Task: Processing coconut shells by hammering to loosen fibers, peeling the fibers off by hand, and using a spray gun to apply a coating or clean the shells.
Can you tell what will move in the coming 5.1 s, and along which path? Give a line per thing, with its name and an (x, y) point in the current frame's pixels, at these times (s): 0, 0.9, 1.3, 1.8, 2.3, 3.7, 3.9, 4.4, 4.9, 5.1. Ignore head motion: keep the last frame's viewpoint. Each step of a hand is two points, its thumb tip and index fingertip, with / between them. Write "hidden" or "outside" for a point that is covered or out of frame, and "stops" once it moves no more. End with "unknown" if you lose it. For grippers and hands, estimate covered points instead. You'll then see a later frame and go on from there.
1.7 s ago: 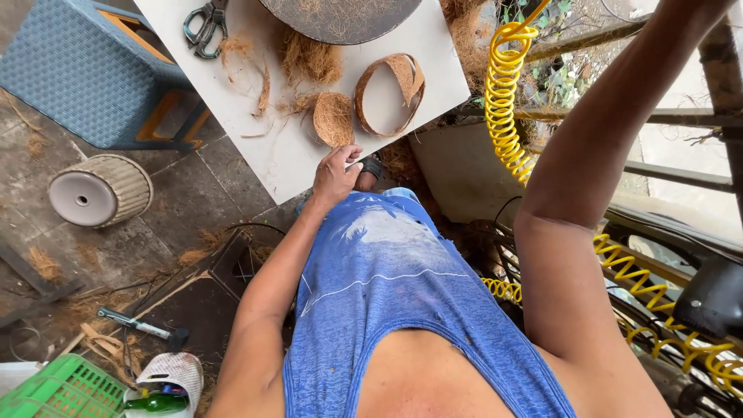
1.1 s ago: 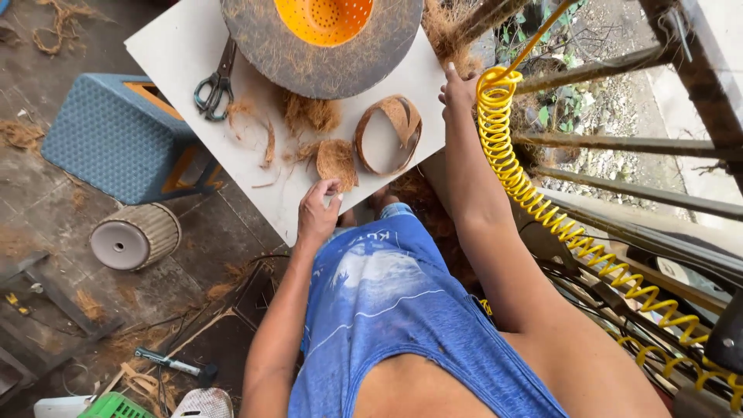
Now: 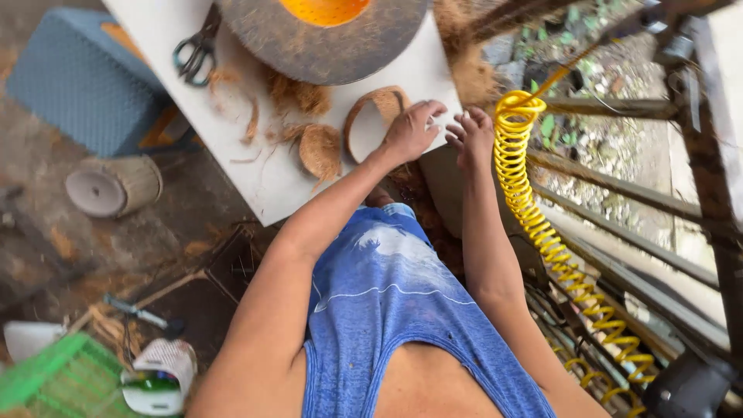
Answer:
tuft of loose coconut fibers: hidden (287, 102) (261, 116) (276, 117) (280, 123) (337, 185) (368, 197) (399, 210) (417, 211) (421, 211)
left hand: (436, 125)/(443, 109) (269, 160)/(256, 142) (263, 124)/(260, 110) (284, 123)/(279, 114) (272, 126)/(263, 118) (305, 177)/(307, 186) (275, 155)/(274, 165) (240, 151)/(233, 143) (270, 150)/(267, 138) (333, 176)/(347, 169)
right hand: (464, 114)/(471, 110) (291, 109)/(299, 112) (258, 136)/(270, 140) (277, 130)/(286, 138) (291, 122)/(297, 133) (350, 178)/(351, 180) (377, 183)/(377, 185) (412, 221)/(413, 220) (431, 223)/(432, 223) (430, 221)/(436, 225)

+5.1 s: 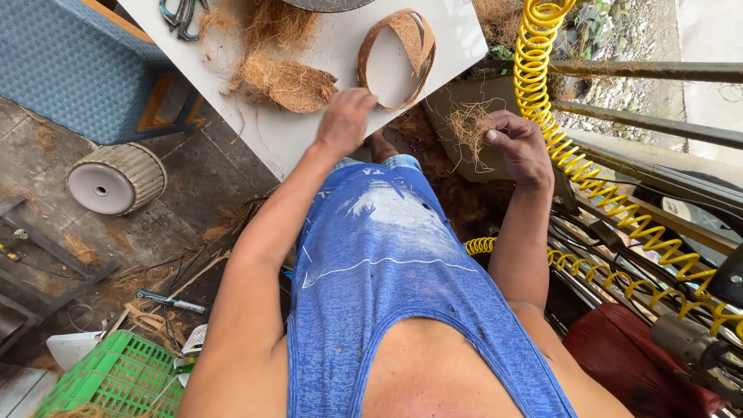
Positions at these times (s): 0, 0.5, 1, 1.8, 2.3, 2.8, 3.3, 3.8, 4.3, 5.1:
curled coconut fiber strip: (396, 59) (405, 60) (395, 96) (402, 135) (397, 137) (414, 145) (427, 151) (414, 127) (399, 94) (382, 104)
tuft of loose coconut fibers: (469, 125) (479, 132) (424, 117) (407, 110) (401, 127) (418, 120) (404, 118) hidden hidden hidden
left hand: (359, 111)/(375, 99) (397, 95)/(397, 95) (343, 58)/(353, 51) (346, 101)/(350, 64) (342, 88)/(367, 79) (361, 98)/(387, 93) (380, 100)/(396, 92) (373, 88)/(382, 80) (349, 87)/(340, 68) (320, 79)/(332, 75)
right hand: (481, 134)/(487, 138) (495, 141)/(493, 137) (435, 116)/(437, 108) (402, 93)/(411, 102) (396, 115)/(399, 107) (402, 90)/(409, 90) (412, 92)/(407, 86) (424, 85)/(429, 70) (377, 106)/(349, 72) (347, 106)/(355, 84)

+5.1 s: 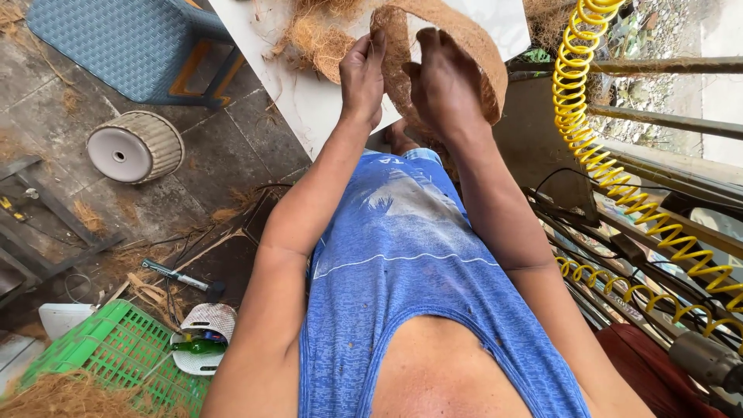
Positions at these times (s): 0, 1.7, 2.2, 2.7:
curled coconut fiber strip: (439, 67) (436, 40) (471, 11) outside
yellow coiled air hose: (580, 145) (580, 145) (634, 137) (709, 126)
left hand: (382, 33)/(391, 35) (365, 19)/(379, 18) outside outside
right hand: (407, 62)/(420, 38) outside unknown

